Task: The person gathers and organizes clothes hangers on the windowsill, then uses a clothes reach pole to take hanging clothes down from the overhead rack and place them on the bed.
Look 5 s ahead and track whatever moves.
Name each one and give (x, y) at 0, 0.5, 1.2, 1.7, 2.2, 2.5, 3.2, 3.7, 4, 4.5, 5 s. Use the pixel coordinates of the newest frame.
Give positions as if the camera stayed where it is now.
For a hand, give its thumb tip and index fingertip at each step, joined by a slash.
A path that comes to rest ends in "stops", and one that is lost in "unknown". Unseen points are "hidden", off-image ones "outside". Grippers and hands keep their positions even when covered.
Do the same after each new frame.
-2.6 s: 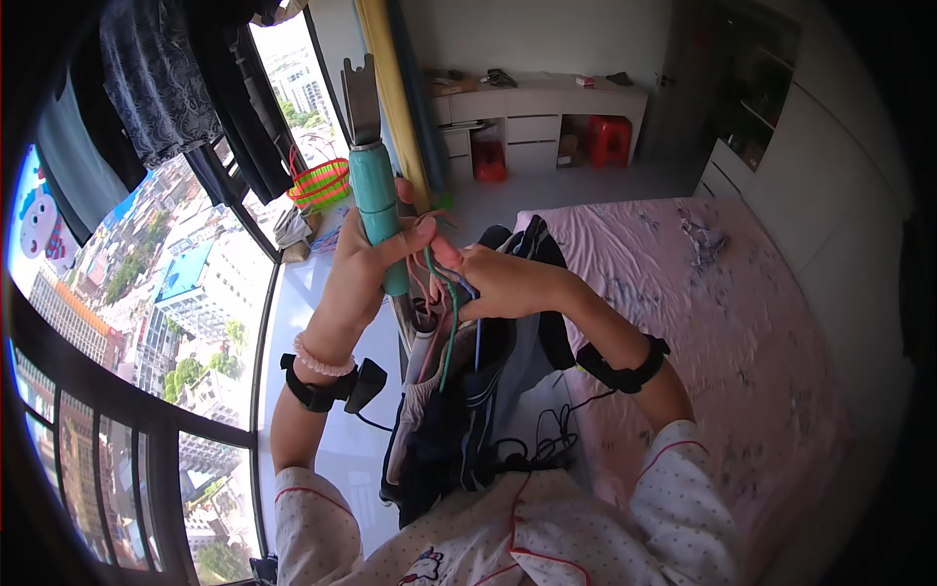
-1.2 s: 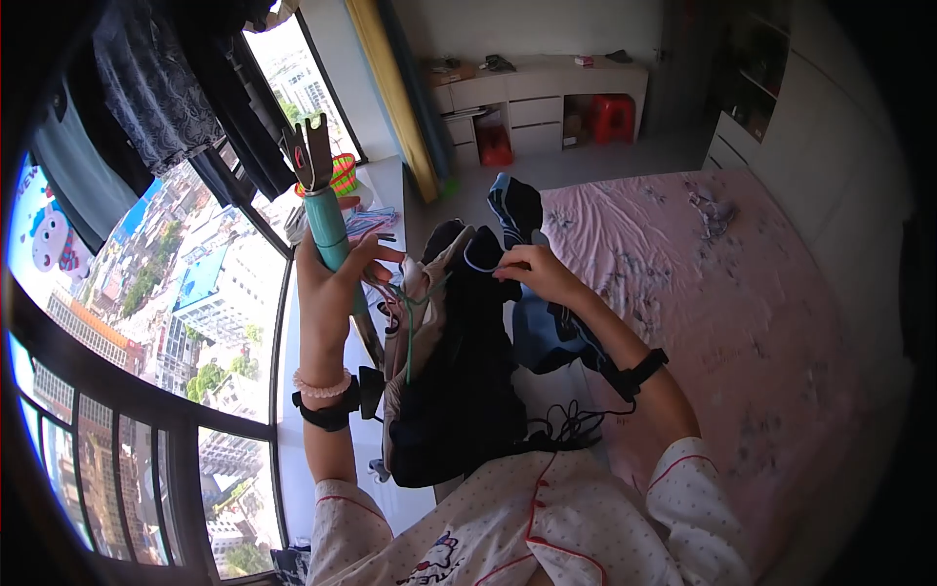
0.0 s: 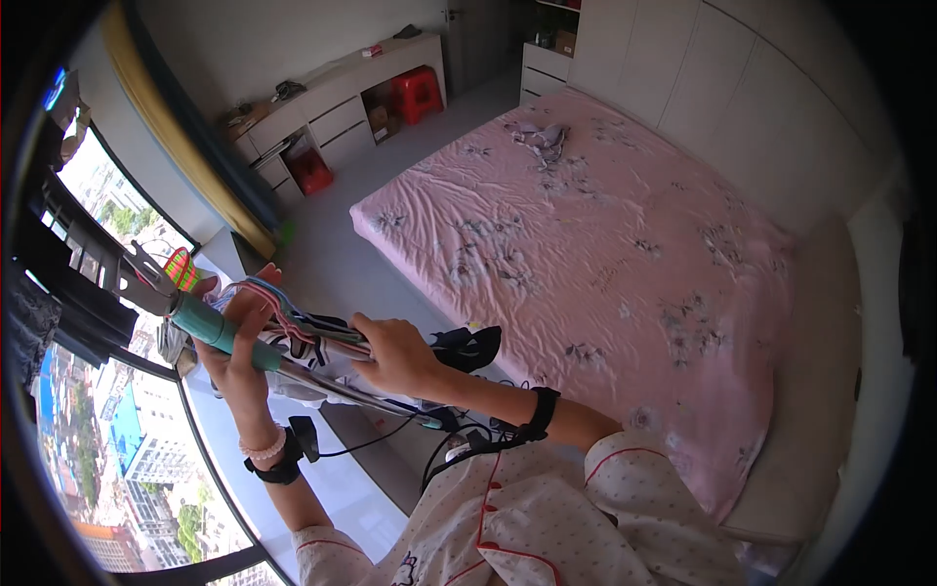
metal clothes reach pole with teal grips: (300, 375) (292, 404) (299, 493) (130, 482) hidden hidden hidden hidden hidden hidden hidden
bunch of shirts and dark trousers on hangers: (373, 366) (489, 242) (559, 266) stops
left hand: (254, 309)/(216, 273) (237, 358)/(194, 332) (181, 503)/(135, 496) unknown
right hand: (356, 357)/(357, 327) (619, 127)/(611, 127) (460, 342)/(436, 321) (328, 416)/(322, 404) (224, 393)/(221, 388) (153, 369)/(142, 366) (163, 336)/(150, 348) (60, 423)/(58, 428) unknown

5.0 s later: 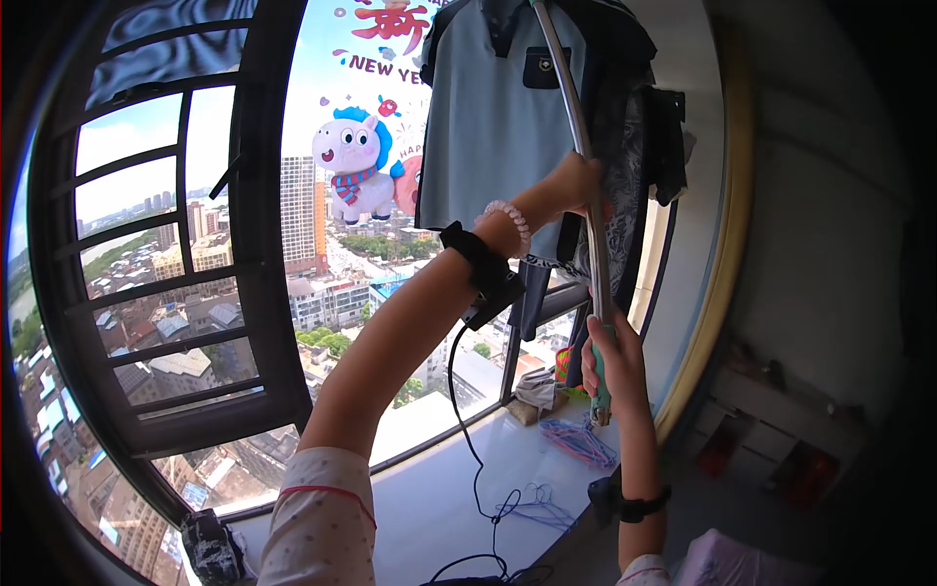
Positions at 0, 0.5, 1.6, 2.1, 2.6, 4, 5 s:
metal clothes reach pole with teal grips: (580, 132) (580, 98) (610, 500) outside outside (672, 371) (631, 140)
light blue polo shirt with dark pocket on a hanger: (520, 117) (538, 98) (660, 483) hidden hidden hidden hidden
left hand: (597, 155)/(597, 176) (595, 99)/(590, 118) (630, 509)/(610, 512) outside outside (699, 292)/(696, 240) (632, 112)/(626, 102)
right hand: (588, 318)/(586, 301) (586, 246)/(580, 242) (750, 461)/(768, 441) unknown

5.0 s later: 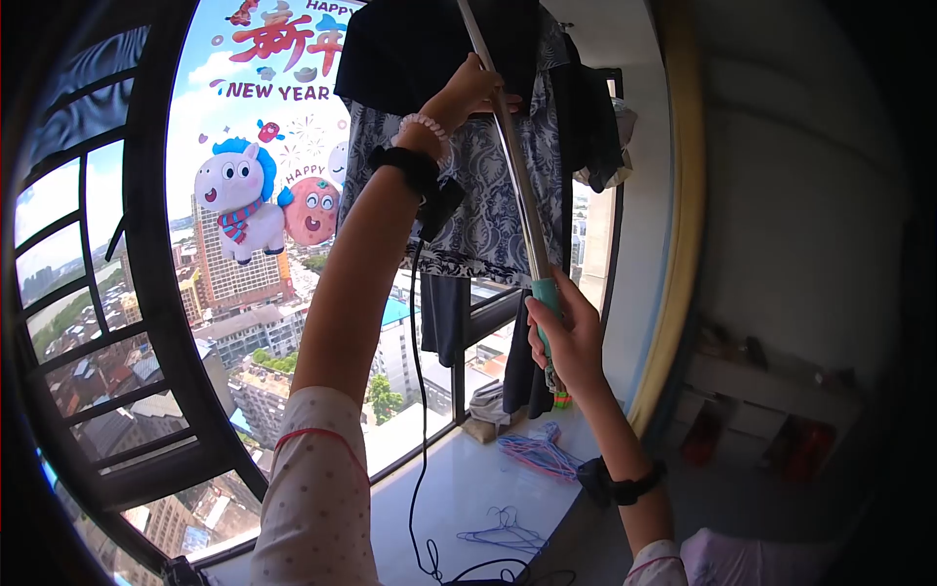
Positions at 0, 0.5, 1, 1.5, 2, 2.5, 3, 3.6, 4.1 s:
metal clothes reach pole with teal grips: (499, 110) (542, 94) (594, 489) outside hidden hidden hidden hidden hidden
navy shorts and patterned garment on hangers: (454, 132) (493, 127) (586, 433) hidden hidden hidden hidden hidden hidden
left hand: (509, 76)/(503, 66) (547, 41)/(549, 41) (638, 420)/(643, 418) outside unknown
right hand: (531, 303)/(540, 261) (548, 377)/(556, 355) (702, 461)/(736, 432) outside unknown

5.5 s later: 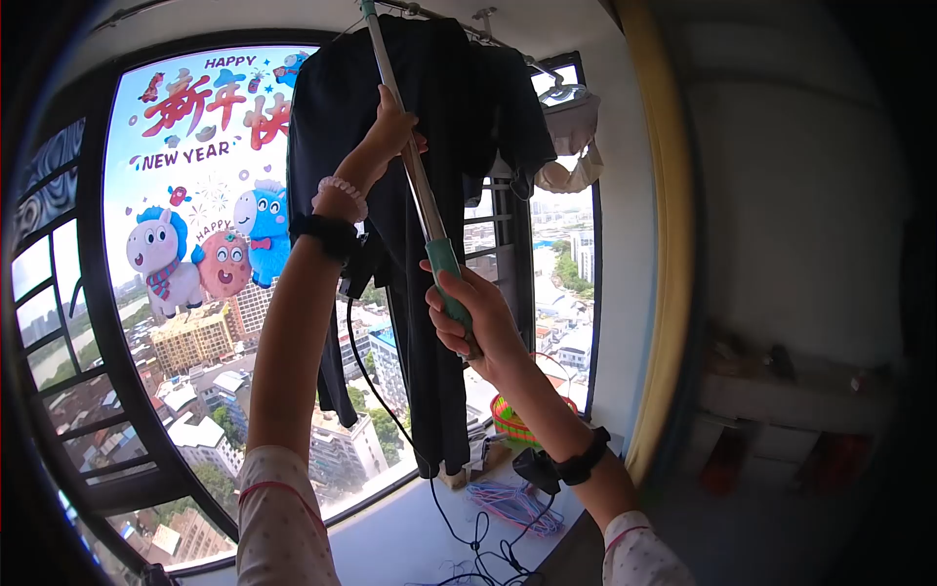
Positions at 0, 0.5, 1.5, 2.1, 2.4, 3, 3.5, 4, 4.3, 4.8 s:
metal clothes reach pole with teal grips: (408, 146) (500, 171) (508, 187) (521, 187) (504, 166) (494, 163) (506, 169) (512, 173) (536, 166) (549, 186)
dark trousers and top on hangers: (410, 198) (476, 194) (461, 210) (476, 208) (491, 191) (481, 188) (482, 190) (507, 196) (501, 189) (521, 199)
left hand: (414, 111)/(377, 84) (503, 152)/(462, 119) (524, 184)/(499, 167) (528, 171)/(516, 171) (507, 137)/(492, 135) (499, 146)/(486, 139) (508, 147)/(510, 141) (512, 146)/(512, 148) (538, 145)/(524, 146) (559, 181)/(545, 178)
right hand: (446, 268)/(425, 262) (544, 297)/(532, 290) (569, 331)/(565, 313) (571, 309)/(574, 291) (546, 268)/(541, 264) (508, 263)/(504, 266) (535, 277)/(546, 254) (535, 268)/(545, 255) (569, 249)/(566, 249) (579, 286)/(573, 288)

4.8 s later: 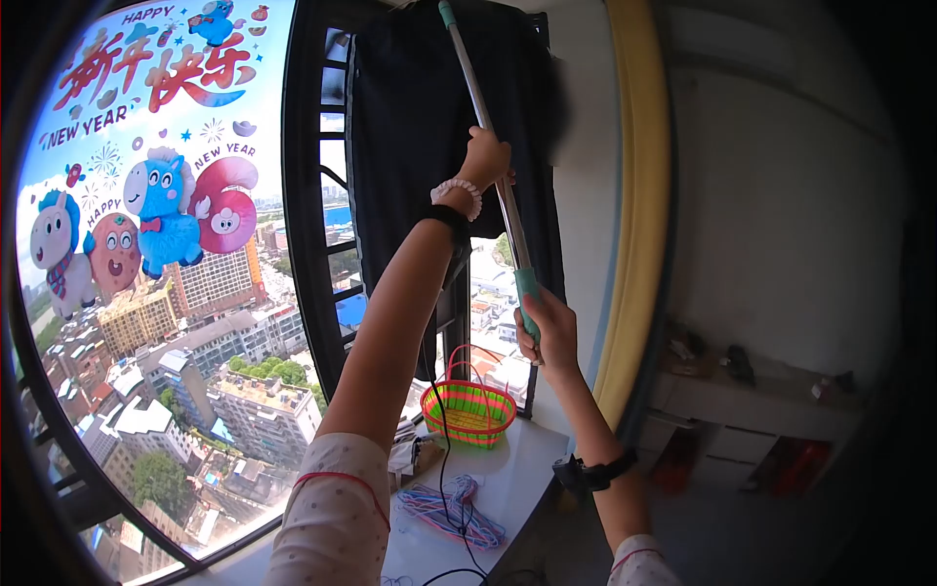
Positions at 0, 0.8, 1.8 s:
metal clothes reach pole with teal grips: (490, 146) (471, 146) (484, 186)
dark trousers and top on hangers: (447, 161) (433, 167) (501, 201)
left hand: (507, 142)/(487, 138) (482, 149)/(471, 147) (497, 111)/(491, 125)
right hand: (526, 294)/(517, 295) (487, 271)/(484, 259) (500, 360)/(500, 347)

